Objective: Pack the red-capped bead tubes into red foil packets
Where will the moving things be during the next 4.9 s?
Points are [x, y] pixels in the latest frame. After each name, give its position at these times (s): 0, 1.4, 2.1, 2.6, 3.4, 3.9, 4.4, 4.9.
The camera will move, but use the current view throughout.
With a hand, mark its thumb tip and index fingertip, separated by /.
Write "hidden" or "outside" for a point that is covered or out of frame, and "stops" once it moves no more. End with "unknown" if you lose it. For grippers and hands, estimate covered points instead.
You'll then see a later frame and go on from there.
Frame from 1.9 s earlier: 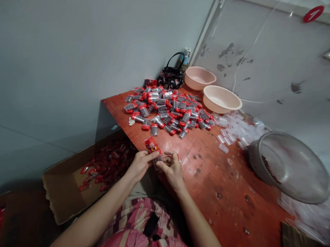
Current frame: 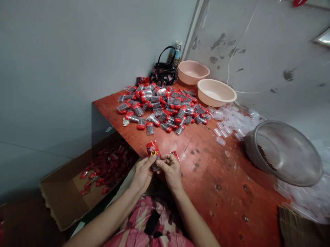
red foil packet: hidden [173, 157] [162, 158] [145, 150] [142, 144] [148, 145] [151, 143] [151, 144]
red-capped bead tube: hidden hidden hidden [170, 136] [159, 152] [156, 156] stops
left hand: [156, 156]/[158, 159] [169, 159]/[174, 155] [161, 157]/[163, 161] [146, 150]/[145, 153] [141, 145]/[141, 144] [148, 146]/[148, 146] [155, 150]/[157, 149] [157, 151]/[157, 153]
right hand: [157, 161]/[161, 159] [182, 160]/[182, 159] [165, 142]/[164, 140] [176, 138]/[169, 138] [161, 154]/[161, 155] [157, 162]/[158, 160] stops

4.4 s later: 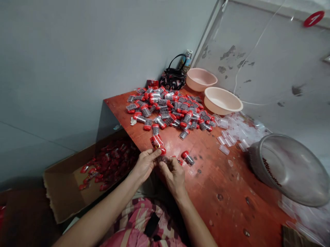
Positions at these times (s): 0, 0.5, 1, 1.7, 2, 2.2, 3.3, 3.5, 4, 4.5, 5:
red foil packet: [157, 143] [157, 144] [158, 145] [160, 148] [158, 150] [156, 154] hidden hidden hidden hidden hidden
red-capped bead tube: [162, 156] [162, 157] [162, 157] [163, 160] [161, 160] [159, 165] hidden hidden hidden hidden hidden
red foil packet: hidden hidden hidden hidden hidden hidden [177, 162] [178, 161] [173, 163] [164, 152] [169, 151]
red-capped bead tube: [188, 158] [188, 158] [188, 158] [188, 158] [188, 158] [188, 158] [188, 158] [188, 158] [188, 155] [184, 163] [174, 166]
left hand: [161, 151]/[162, 151] [162, 152]/[162, 154] [163, 154]/[165, 156] [164, 157]/[164, 159] [161, 158]/[163, 160] [161, 162]/[163, 164] [173, 163]/[178, 161] [174, 164]/[178, 157] [172, 161]/[171, 166] [165, 150]/[163, 153] [170, 152]/[167, 153]
right hand: [163, 164]/[163, 161] [162, 163]/[162, 161] [164, 162]/[165, 162] [164, 165]/[166, 165] [163, 167]/[164, 162] [162, 165]/[164, 164] [185, 166]/[187, 162] [184, 160]/[186, 155] [186, 155]/[188, 151] [185, 169]/[185, 166] [173, 172]/[175, 170]

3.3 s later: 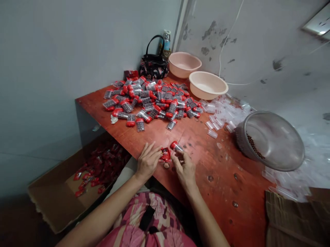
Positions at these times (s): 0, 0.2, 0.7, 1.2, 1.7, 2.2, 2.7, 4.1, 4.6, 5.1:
red foil packet: [164, 154] [165, 153] [160, 156] [149, 146] [153, 145] [154, 146] [158, 145] [98, 146] hidden hidden
red-capped bead tube: [177, 148] [177, 148] [176, 145] [171, 154] [161, 159] [162, 158] [162, 158] [102, 144] hidden hidden
left hand: [161, 156]/[166, 153] [161, 157]/[164, 149] [158, 155]/[158, 160] [149, 144]/[148, 148] [154, 146]/[152, 147] [154, 146]/[153, 147] [161, 152]/[161, 152] [119, 150]/[127, 145] [162, 156]/[166, 153] [162, 156]/[162, 147]
right hand: [172, 156]/[174, 152] [171, 152]/[173, 146] [173, 145]/[175, 141] [171, 160]/[172, 157] [160, 165]/[163, 162] [161, 165]/[163, 162] [160, 165]/[163, 162] [169, 154]/[170, 153] [175, 157]/[175, 159] [170, 150]/[173, 143]

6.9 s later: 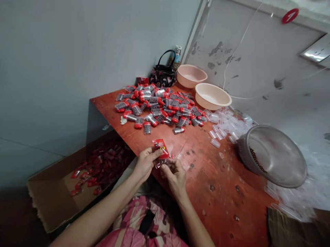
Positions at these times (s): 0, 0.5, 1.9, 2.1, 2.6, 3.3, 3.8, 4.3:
red foil packet: [160, 148] [162, 147] [160, 149] [159, 151] [127, 144] hidden hidden hidden
red-capped bead tube: [164, 160] [164, 159] [162, 159] [161, 161] [132, 148] hidden hidden hidden
red foil packet: hidden hidden hidden hidden hidden [168, 158] [165, 158] [155, 155]
left hand: [163, 150]/[162, 150] [164, 153]/[166, 155] [163, 157]/[163, 159] [161, 157]/[162, 159] [129, 153]/[137, 152] [164, 159]/[167, 155] [163, 157]/[164, 159] [155, 155]/[154, 159]
right hand: [164, 166]/[166, 162] [164, 163]/[165, 162] [161, 163]/[164, 161] [161, 165]/[163, 161] [161, 160]/[163, 158] [178, 161]/[178, 160] [171, 153]/[174, 147] [178, 132]/[181, 137]

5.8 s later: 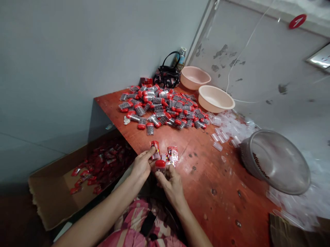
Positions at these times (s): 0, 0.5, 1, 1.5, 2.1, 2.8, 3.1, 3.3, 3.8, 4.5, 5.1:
red foil packet: [155, 148] [161, 150] [164, 150] [162, 149] [124, 141] hidden hidden hidden hidden hidden hidden
red-capped bead tube: [161, 167] [164, 164] [166, 162] [166, 160] [130, 143] hidden hidden hidden hidden hidden hidden
red foil packet: hidden hidden hidden hidden hidden [176, 153] [174, 153] [166, 153] [153, 149] [161, 147] [162, 147]
red-capped bead tube: hidden hidden hidden hidden hidden hidden hidden hidden [182, 128] [167, 162] [165, 162]
left hand: [156, 148]/[155, 151] [164, 154]/[163, 155] [167, 159]/[168, 161] [165, 157]/[166, 159] [135, 150]/[140, 149] [175, 156]/[180, 153] [173, 157]/[173, 150] [167, 153]/[166, 157] [155, 147]/[155, 150] [162, 147]/[162, 149] [168, 154]/[168, 156]
right hand: [159, 173]/[161, 172] [162, 167]/[164, 168] [165, 167]/[167, 168] [166, 165]/[168, 162] [178, 158]/[177, 159] [184, 155]/[185, 153] [178, 150]/[180, 145] [175, 141]/[176, 141] [180, 131]/[180, 132] [168, 169]/[168, 163] [167, 168]/[167, 164]

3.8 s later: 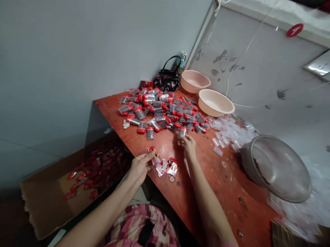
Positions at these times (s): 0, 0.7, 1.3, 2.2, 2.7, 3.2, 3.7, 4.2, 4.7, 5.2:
red foil packet: [153, 154] [161, 153] [162, 154] [165, 152] [164, 153] [164, 154] [166, 160] [122, 149] hidden hidden
red-capped bead tube: [182, 133] [168, 168] [165, 169] [166, 167] [165, 169] [165, 168] [166, 172] [126, 153] hidden hidden
left hand: [155, 153]/[154, 156] [162, 153]/[162, 155] [168, 161]/[169, 163] [168, 162]/[169, 162] [168, 163]/[168, 166] [166, 162]/[167, 165] [168, 170]/[168, 173] [130, 161]/[138, 160] [174, 169]/[178, 165] [175, 167]/[175, 159]
right hand: [180, 136]/[181, 137] [168, 176]/[168, 170] [167, 175]/[167, 171] [166, 175]/[166, 171] [167, 174]/[167, 173] [165, 175]/[165, 173] [166, 176]/[170, 174] [171, 171]/[172, 165] [187, 170]/[186, 173] [180, 162]/[182, 155]

